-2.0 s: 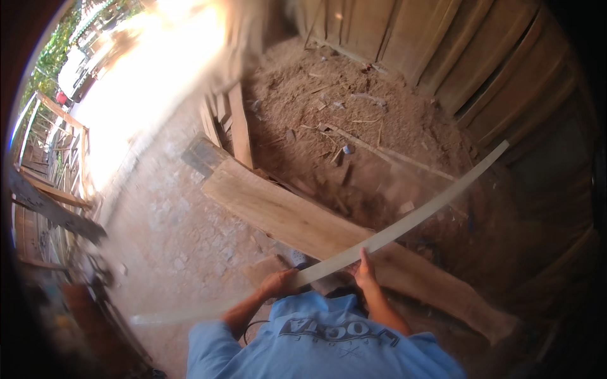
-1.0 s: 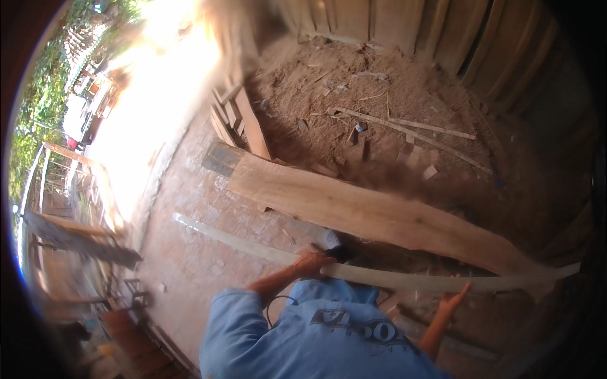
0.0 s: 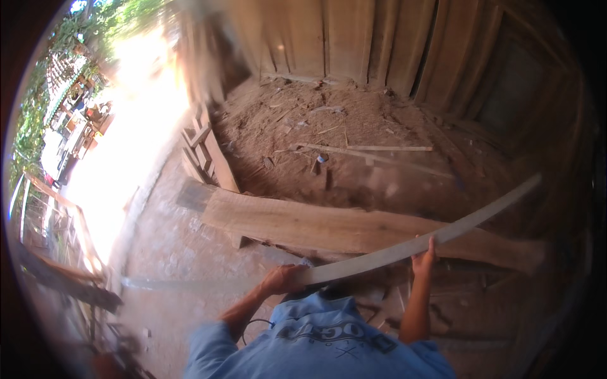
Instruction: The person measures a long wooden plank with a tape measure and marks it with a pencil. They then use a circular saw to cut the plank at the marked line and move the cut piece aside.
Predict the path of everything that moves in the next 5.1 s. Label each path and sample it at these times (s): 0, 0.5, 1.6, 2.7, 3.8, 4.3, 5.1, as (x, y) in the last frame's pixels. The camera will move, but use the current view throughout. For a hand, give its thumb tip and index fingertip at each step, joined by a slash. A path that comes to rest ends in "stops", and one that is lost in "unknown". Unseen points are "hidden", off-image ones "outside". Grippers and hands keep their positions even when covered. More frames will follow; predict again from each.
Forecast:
long metal straightedge: (341, 269) (314, 264) (250, 204) (265, 162) (263, 160) (468, 345) (468, 345)
left hand: (304, 287)/(306, 269) (289, 289)/(288, 266) (165, 253)/(161, 228) (201, 215)/(191, 208) (211, 202)/(208, 191) (264, 230)/(265, 215) (339, 256)/(335, 248)
right hand: (434, 237)/(427, 234) (407, 204)/(401, 201) (298, 180)/(291, 185) (286, 159)/(284, 162) (303, 243)/(309, 249) (294, 246)/(296, 252) (327, 358)/(324, 357)

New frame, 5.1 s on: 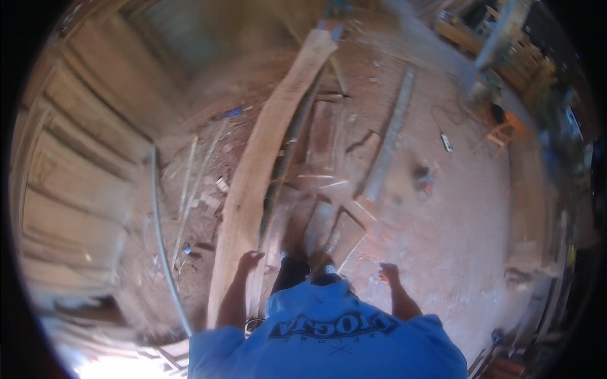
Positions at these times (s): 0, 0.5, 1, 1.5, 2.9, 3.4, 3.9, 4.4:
left hand: (263, 254)/(257, 255) (280, 195)/(268, 191) (342, 187)/(338, 193) (402, 239)/(400, 242) (402, 246)/(395, 249) (397, 256)/(391, 260) (396, 278)/(396, 275) (362, 268)/(360, 273)
right hand: (380, 263)/(379, 266) (368, 253)/(365, 254) (400, 216)/(399, 219) (426, 190)/(428, 193) (441, 211)/(433, 211) (438, 210)/(432, 208) (423, 215)/(414, 216) (414, 215)/(411, 219)

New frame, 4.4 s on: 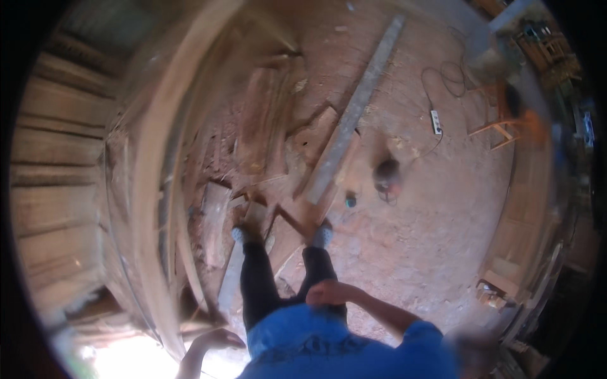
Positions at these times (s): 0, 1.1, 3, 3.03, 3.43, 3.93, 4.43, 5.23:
green tape measure: (350, 200) (300, 238) (182, 237) (182, 237) (182, 234) stops
left hand: (239, 342)/(241, 341) (278, 250)/(279, 254) (177, 252)/(160, 256) (178, 252)/(159, 255) (174, 252)/(156, 253) (172, 252)/(155, 254) (175, 252)/(156, 252) (146, 210)/(147, 208)
right hand: (313, 299)/(312, 298) (305, 233)/(302, 236) (185, 223)/(195, 226) (184, 223)/(195, 226) (183, 219)/(194, 222) (186, 217)/(197, 220) (185, 218)/(195, 221) (190, 223)/(201, 226)

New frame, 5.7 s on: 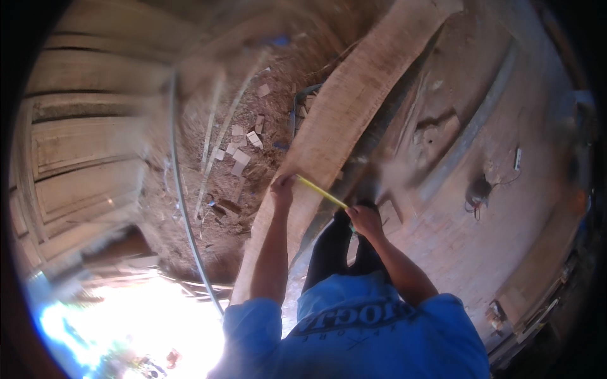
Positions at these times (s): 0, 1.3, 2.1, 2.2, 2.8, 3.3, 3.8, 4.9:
green tape measure: (355, 225) (352, 221) (382, 247) (368, 249) (314, 278) (305, 314) (279, 341) (222, 329)
left hand: (293, 178)/(291, 175) (287, 179)/(287, 173) (297, 238)/(297, 237) (301, 242)/(304, 239) (323, 266)/(328, 261) (312, 304)/(318, 295) (282, 334)/(288, 325) (223, 326)/(226, 324)
right hand: (348, 209)/(352, 213) (339, 209)/(341, 214) (382, 222)/(378, 228) (364, 228)/(362, 227) (317, 265)/(314, 257) (304, 299)/(305, 290) (283, 329)/(285, 319) (274, 301)/(280, 299)

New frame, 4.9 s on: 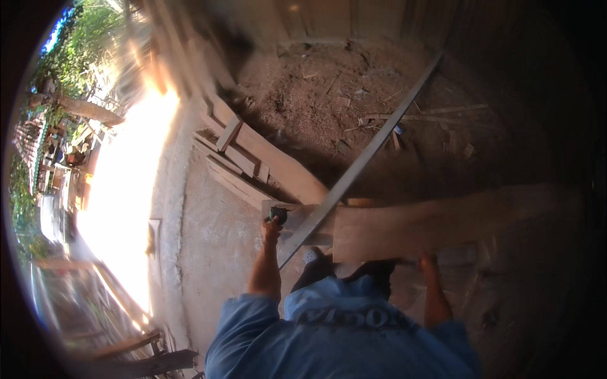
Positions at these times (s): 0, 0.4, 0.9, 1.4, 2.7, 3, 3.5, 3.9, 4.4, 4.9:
green tape measure: (277, 216) (286, 218) (290, 223) (290, 223) hidden hidden hidden hidden hidden hidden
left hand: (278, 215)/(272, 216) (289, 222)/(280, 218) (331, 231)/(318, 217) (387, 275)/(386, 260) (400, 246)/(388, 240) (457, 214)/(447, 207) (493, 211)/(482, 200) (500, 188)/(490, 175) (504, 195)/(495, 184) (482, 193)/(471, 189)
right hand: (418, 252)/(416, 255) (369, 314)/(366, 316) (389, 321)/(385, 321) (411, 342)/(407, 342) (477, 282)/(476, 283) (485, 277)/(482, 279) (521, 249)/(520, 251) (533, 219)/(528, 221) (527, 216)/(525, 219) (535, 209)/(530, 219)

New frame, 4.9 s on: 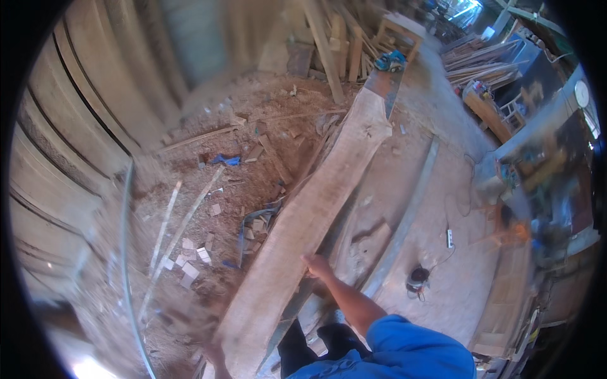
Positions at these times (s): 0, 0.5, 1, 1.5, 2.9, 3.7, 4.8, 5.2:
long live-edge wooden plank: (296, 237) (296, 237) (296, 237) (266, 233) (274, 203) (274, 203) (282, 192) (272, 209)
red circular saw: (417, 280) (417, 280) (417, 280) (417, 280) (441, 271) (444, 160) (381, 103) (351, 96)
left hand: (218, 336)/(211, 340) (228, 348)/(223, 355) (237, 350)/(230, 357) (239, 334)/(225, 337) (395, 314)/(389, 316) (357, 224)/(353, 226) (319, 142)/(302, 138) (279, 133)/(270, 145)
right hand: (301, 254)/(307, 269) (293, 255)/(304, 263) (292, 256)/(301, 263) (369, 311)/(368, 311) (429, 280)/(427, 275) (448, 175)/(443, 169) (390, 106)/(385, 106) (362, 97)/(357, 97)

